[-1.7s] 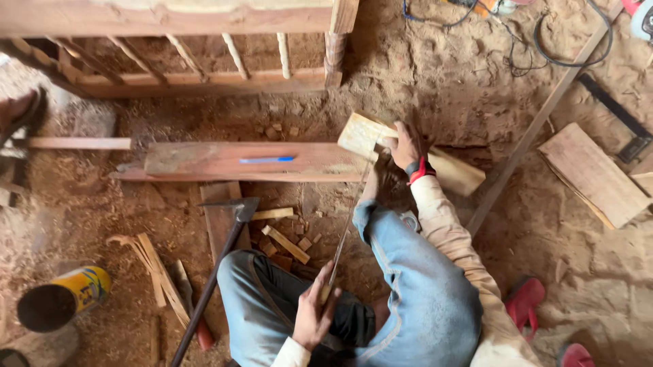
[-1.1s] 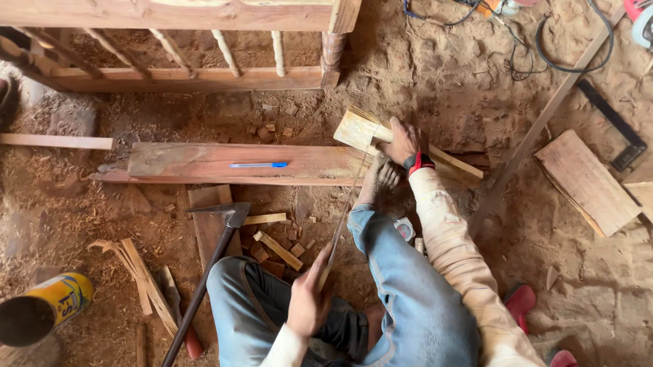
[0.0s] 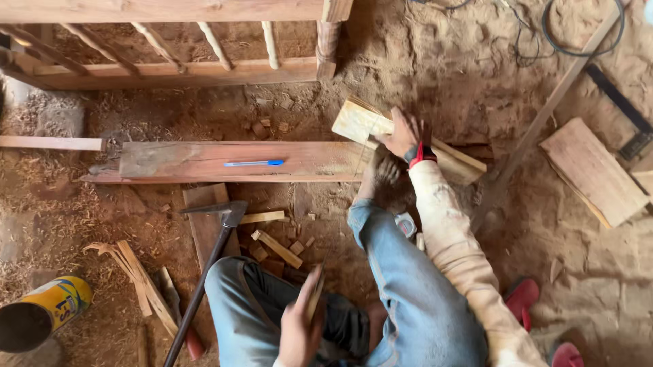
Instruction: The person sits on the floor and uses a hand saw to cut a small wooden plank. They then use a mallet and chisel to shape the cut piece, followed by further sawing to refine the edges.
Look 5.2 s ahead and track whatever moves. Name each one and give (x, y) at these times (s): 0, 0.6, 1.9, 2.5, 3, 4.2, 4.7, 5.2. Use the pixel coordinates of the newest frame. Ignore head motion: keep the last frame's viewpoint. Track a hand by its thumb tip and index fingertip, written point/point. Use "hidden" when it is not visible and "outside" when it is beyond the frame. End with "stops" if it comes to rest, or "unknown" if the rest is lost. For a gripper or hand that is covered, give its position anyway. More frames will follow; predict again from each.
hand saw: (321, 270) (321, 276) (324, 265) (327, 256) (320, 275) (322, 280) (331, 245) (343, 208)
left hand: (320, 301)/(317, 266) (316, 309)/(317, 272) (308, 310)/(310, 278) (316, 305)/(315, 273) (315, 309)/(315, 275) (315, 310)/(314, 274) (328, 278)/(324, 248) (343, 242)/(337, 211)

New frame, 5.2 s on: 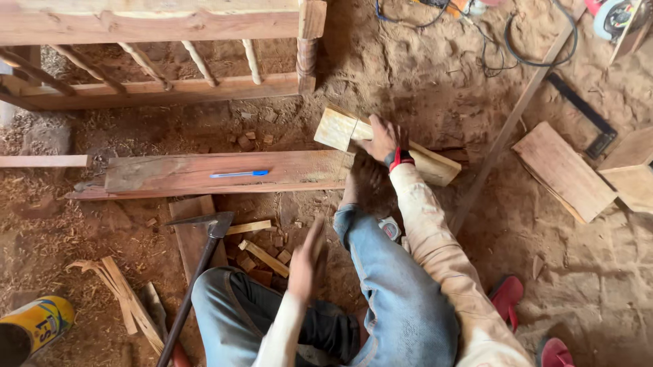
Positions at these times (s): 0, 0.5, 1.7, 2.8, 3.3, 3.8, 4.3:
hand saw: (326, 214) (337, 188) (310, 181) (313, 201) (319, 206) (324, 212) (340, 215)
small pale wooden plank: (388, 147) (389, 147) (405, 154) (398, 159) (394, 158) (401, 171) (400, 172)
left hand: (327, 247)/(320, 218) (331, 231)/(328, 197) (310, 235)/(298, 208) (313, 265)/(296, 239) (312, 270)/(303, 245) (316, 270)/(308, 245) (332, 253)/(329, 223)
right hand: (356, 140)/(369, 121) (356, 134)/(369, 116) (363, 135)/(374, 116) (435, 181)/(431, 183) (409, 154)/(427, 140) (362, 161)/(372, 129) (371, 165)/(372, 133)

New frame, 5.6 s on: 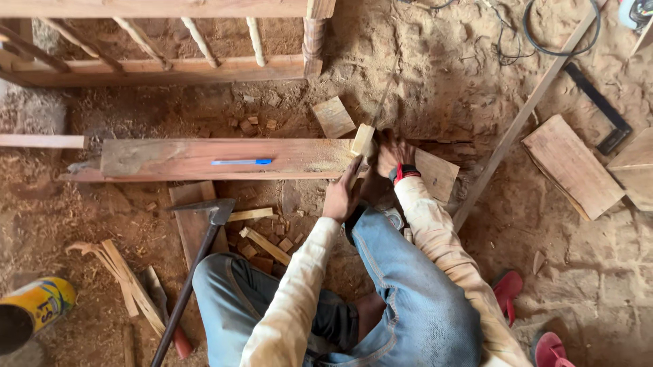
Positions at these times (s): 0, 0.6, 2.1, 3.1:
hand saw: (370, 138) (363, 153) (349, 195) (360, 160)
left hand: (366, 175)/(362, 144) (364, 177)/(361, 145) (348, 226)/(342, 196) (353, 194)/(354, 162)

